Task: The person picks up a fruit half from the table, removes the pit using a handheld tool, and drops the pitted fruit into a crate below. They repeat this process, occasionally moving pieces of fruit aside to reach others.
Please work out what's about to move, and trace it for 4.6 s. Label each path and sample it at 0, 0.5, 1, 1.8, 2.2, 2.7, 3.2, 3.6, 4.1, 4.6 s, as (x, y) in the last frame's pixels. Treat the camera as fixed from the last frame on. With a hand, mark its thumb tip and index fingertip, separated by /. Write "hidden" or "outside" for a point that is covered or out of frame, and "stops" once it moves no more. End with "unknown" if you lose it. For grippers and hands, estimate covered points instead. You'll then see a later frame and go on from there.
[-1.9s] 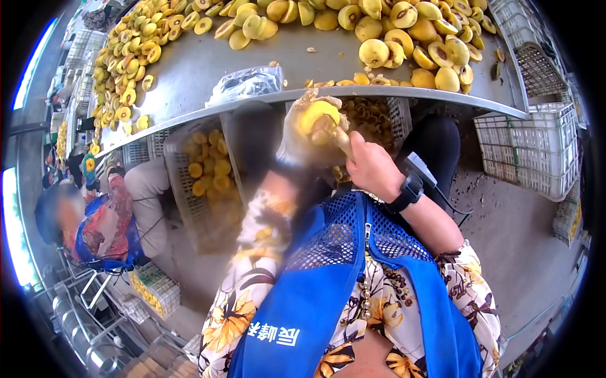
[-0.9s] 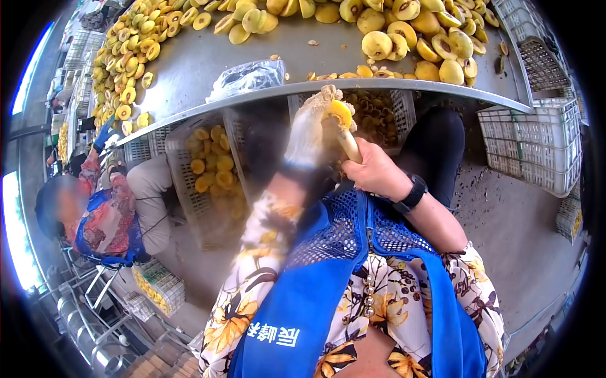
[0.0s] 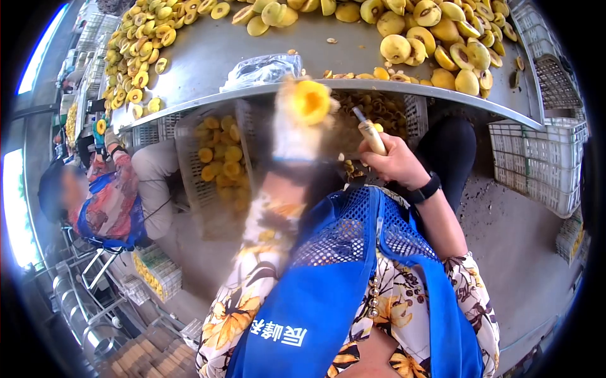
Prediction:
wooden-handled pitting tool: (370, 133) (386, 125) (423, 109) (364, 135) (362, 140) (358, 137) (375, 129) (366, 132) (396, 130) (411, 137)
yellow peach half: (395, 48) (395, 48) (395, 53) (361, 107) (361, 111) (362, 112) (313, 100) hidden hidden hidden
yellow peach half: (416, 52) (416, 52) (416, 52) (416, 52) (416, 52) (416, 52) (416, 52) (416, 52) (416, 52) (426, 40)
left hand: (286, 80)/(309, 84) (368, 39)/(358, 21) (392, 44)/(395, 34) (344, 71)/(365, 84) (350, 86)/(357, 87) (348, 83)/(364, 92) (284, 83)/(312, 87) (283, 105)/(280, 100) (380, 109)/(376, 117) (433, 63)/(426, 48)
right hand: (363, 156)/(362, 151) (378, 141)/(379, 133) (408, 120)/(414, 109) (367, 160)/(377, 149) (360, 156)/(360, 149) (352, 164)/(345, 155) (366, 141)/(369, 141) (357, 152)/(358, 150) (389, 146)/(392, 145) (402, 152)/(403, 150)

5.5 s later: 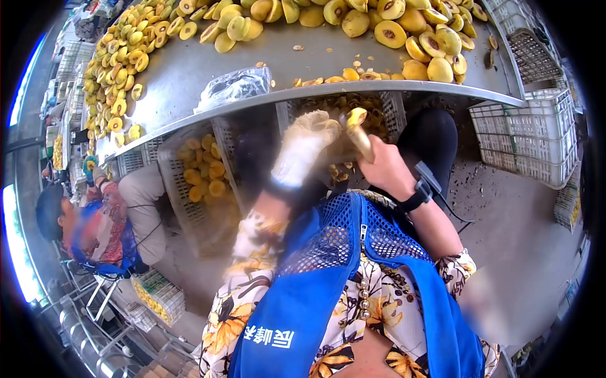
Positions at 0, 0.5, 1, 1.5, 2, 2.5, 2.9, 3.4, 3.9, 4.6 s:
wooden-handled pitting tool: (361, 140) (346, 129) (350, 150) (349, 132) (332, 144) (326, 156) (321, 162) (326, 159) (339, 147) (404, 101)
yellow peach half: (340, 91) (302, 135) (324, 151) (330, 144) (304, 124) (314, 132) (310, 134) (323, 128) hidden hidden
left hand: (332, 128)/(329, 118) (292, 123)/(301, 122) (324, 137)/(336, 134) (322, 127)/(307, 98) (280, 112)/(301, 110) (300, 111)/(311, 111) (292, 111)/(306, 116) (313, 101)/(321, 105) (195, 137)/(185, 140) (356, 7)/(355, 2)
right hand: (361, 150)/(363, 145) (341, 155)/(340, 155) (356, 187)/(355, 186) (334, 146)/(331, 139) (331, 159)/(338, 149) (329, 170)/(336, 161) (316, 179)/(313, 173) (321, 183)/(317, 177) (344, 164)/(346, 152) (391, 109)/(398, 95)

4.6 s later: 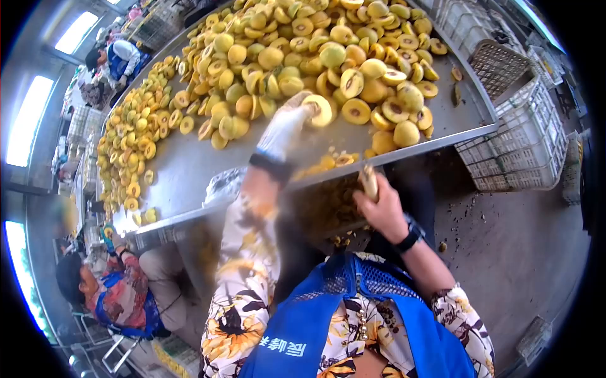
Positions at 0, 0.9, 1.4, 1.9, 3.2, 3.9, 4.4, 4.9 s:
wooden-handled pitting tool: (369, 182) (304, 221) (309, 226) (309, 228) (316, 235) stops
yellow peach half: (317, 111) (287, 208) (292, 212) (292, 219) (296, 223) (304, 217) stops
left hand: (314, 107)/(315, 97) (259, 201)/(278, 193) (266, 203)/(285, 197) (273, 199)/(293, 203) (280, 198)/(302, 202) (290, 202)/(301, 205) (300, 203)/(307, 200) (298, 207)/(302, 203)
right hand: (358, 194)/(364, 177) (305, 236)/(312, 226) (313, 243)/(320, 234) (317, 247)/(319, 235) (316, 250)/(317, 243) (313, 259)/(310, 253) (312, 254)/(311, 249) (315, 261)/(311, 255)

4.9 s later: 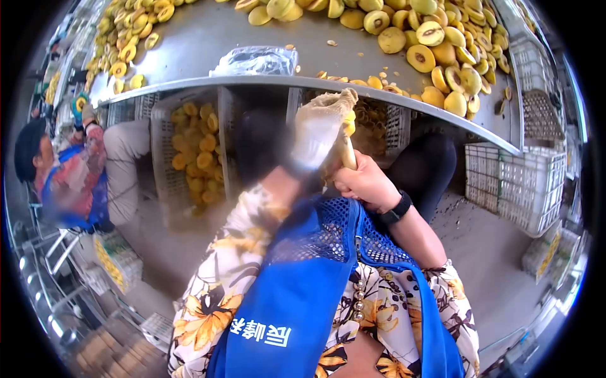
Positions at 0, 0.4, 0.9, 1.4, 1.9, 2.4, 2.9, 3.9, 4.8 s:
wooden-handled pitting tool: (347, 151) (346, 154) (344, 156) (347, 145) (408, 140) (353, 111) (355, 118) (352, 136) (355, 99)
yellow peach half: (347, 123) (349, 127) (336, 107) hidden hidden hidden hidden hidden hidden
yellow peach half: (391, 40) (391, 40) (391, 40) (391, 40) (393, 43) (341, 96) (350, 100) (357, 107) (330, 102)
left hand: (349, 105)/(351, 104) (351, 104)/(354, 111) (324, 85)/(337, 97) (317, 50)/(310, 35) (402, 31)/(403, 33) (337, 80)/(336, 79) (334, 81)/(343, 80) (348, 93)/(351, 87) (344, 106)/(338, 90)
right hand: (337, 176)/(335, 167) (336, 180)/(334, 170) (330, 176)/(328, 169) (344, 163)/(353, 157) (397, 150)/(404, 144) (349, 129)/(361, 128) (351, 138)/(362, 135) (342, 157)/(339, 147) (353, 111)/(359, 108)

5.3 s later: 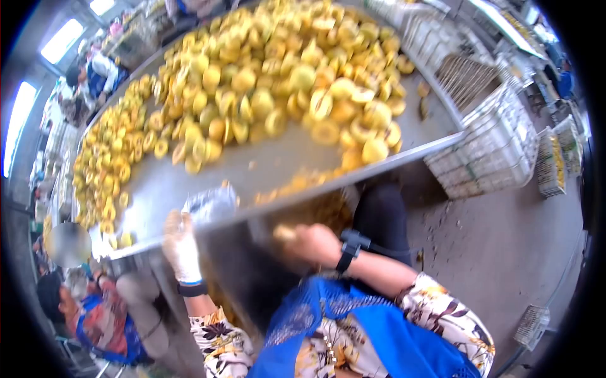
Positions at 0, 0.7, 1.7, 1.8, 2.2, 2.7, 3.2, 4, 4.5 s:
wooden-handled pitting tool: (286, 233) (331, 208) (302, 235) (301, 238) (305, 255) (299, 258) (293, 259) hidden hidden
yellow peach half: (325, 132) (318, 146) (283, 216) (286, 219) (290, 234) (287, 232) (285, 227) hidden hidden
bunch of yellow peach halves: (368, 137) (368, 137) (368, 137) (368, 137) (368, 137) (368, 137) (368, 137) (383, 118) (299, 171)
left hand: (187, 217)/(178, 214) (323, 146)/(313, 132) (275, 215)/(278, 207) (265, 217)/(277, 207) (278, 216)/(290, 223) (271, 222)/(281, 224) (259, 212)/(277, 216) (422, 146)/(417, 123) (336, 143)/(327, 128)
right hand: (289, 246)/(301, 241) (324, 220)/(334, 218) (303, 249)/(314, 239) (304, 251)/(314, 243) (304, 268)/(308, 258) (291, 271)/(292, 267) (294, 278)/(291, 276) (338, 251)/(338, 246) (337, 244)/(340, 246)

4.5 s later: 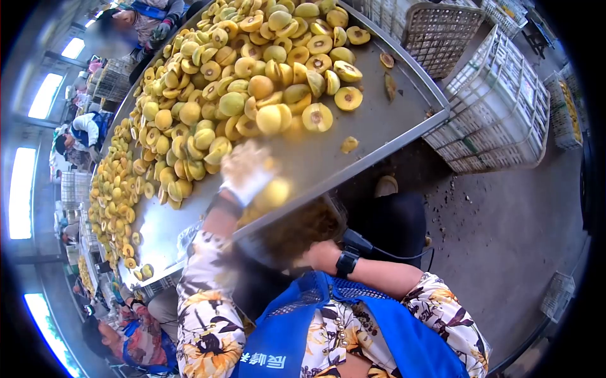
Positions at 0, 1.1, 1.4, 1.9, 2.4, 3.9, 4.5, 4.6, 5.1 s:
wooden-handled pitting tool: hidden hidden hidden hidden (274, 263) (273, 288) (271, 288) (274, 287) (271, 294)
yellow peach half: hidden hidden hidden hidden (181, 250) (257, 280) (247, 289) (251, 285) (262, 274)
bunch of yellow peach halves: (265, 189) (276, 179) (275, 181) (272, 182) (243, 183) stops
left hand: (276, 167)/(265, 152) (314, 111)/(327, 110) (376, 38)/(367, 19) (297, 124)/(290, 109) (186, 254)/(167, 237) (239, 274)/(251, 268) (228, 277)/(243, 279) (233, 277)/(244, 277) (249, 267)/(257, 268)
right hand: (306, 262)/(313, 262) (301, 256)/(305, 255) (307, 235)/(311, 236) (288, 261)/(291, 258) (286, 268)/(290, 266) (275, 298)/(282, 291) (271, 300)/(273, 293) (274, 298)/(274, 291) (272, 305)/(272, 303)

